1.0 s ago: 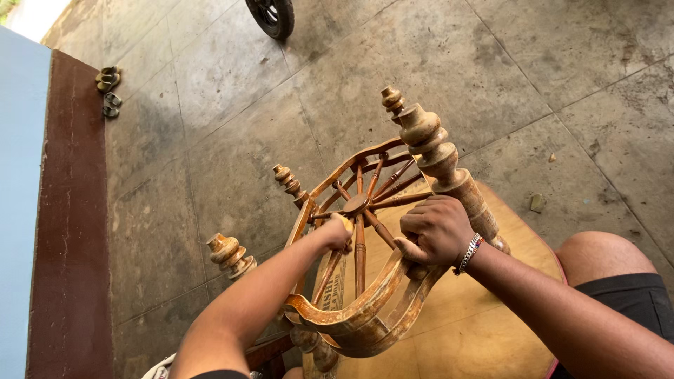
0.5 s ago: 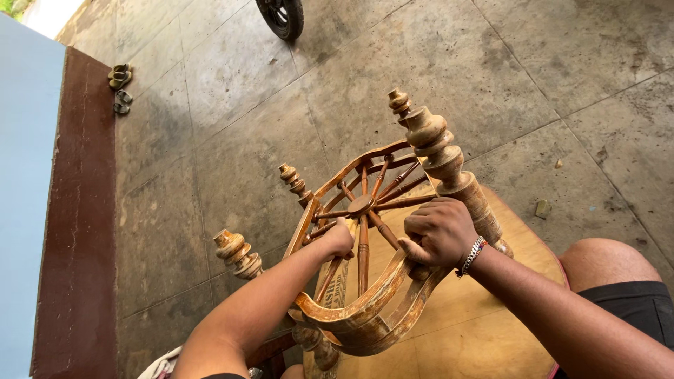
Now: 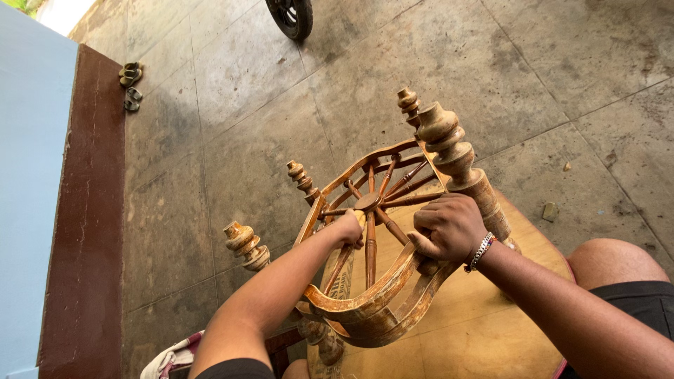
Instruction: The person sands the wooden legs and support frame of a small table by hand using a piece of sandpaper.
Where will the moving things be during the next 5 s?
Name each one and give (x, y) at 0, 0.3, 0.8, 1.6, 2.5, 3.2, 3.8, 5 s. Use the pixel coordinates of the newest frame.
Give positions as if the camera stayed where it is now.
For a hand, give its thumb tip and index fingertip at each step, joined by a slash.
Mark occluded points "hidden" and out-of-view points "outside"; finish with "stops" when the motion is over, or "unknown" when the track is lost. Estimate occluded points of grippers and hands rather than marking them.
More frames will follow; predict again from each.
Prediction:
piece of sandpaper: (359, 218) (353, 222) (340, 225) (322, 259) (328, 272) (343, 260) (351, 276) (352, 248)
left hand: (365, 228)/(363, 228) (352, 233)/(353, 230) (333, 235)/(328, 225) (317, 265)/(317, 258) (341, 280)/(326, 273) (340, 280)/(327, 276) (331, 269)/(319, 253) (353, 259)/(343, 262)
right hand: (409, 234)/(430, 231) (405, 236)/(427, 233) (413, 235)/(431, 230) (428, 243)/(441, 236) (322, 257)/(325, 273) (350, 255)/(348, 239) (347, 262)/(361, 256) (372, 263)/(403, 265)

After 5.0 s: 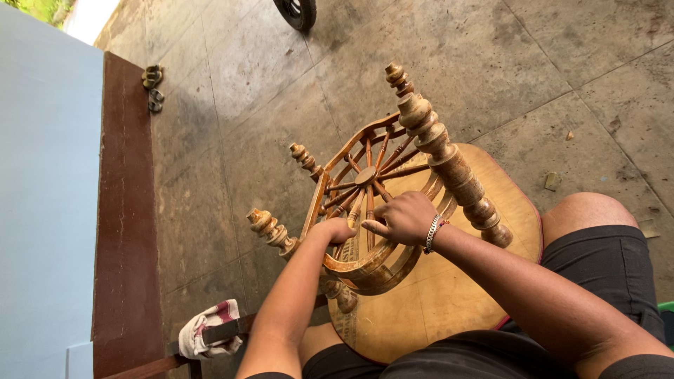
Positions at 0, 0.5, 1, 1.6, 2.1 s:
piece of sandpaper: (352, 224) (348, 240) (351, 229) (350, 223) (344, 236)
left hand: (353, 233)/(345, 237) (352, 249)/(339, 252) (358, 238)/(345, 244) (368, 228)/(338, 241) (351, 218)/(339, 226)

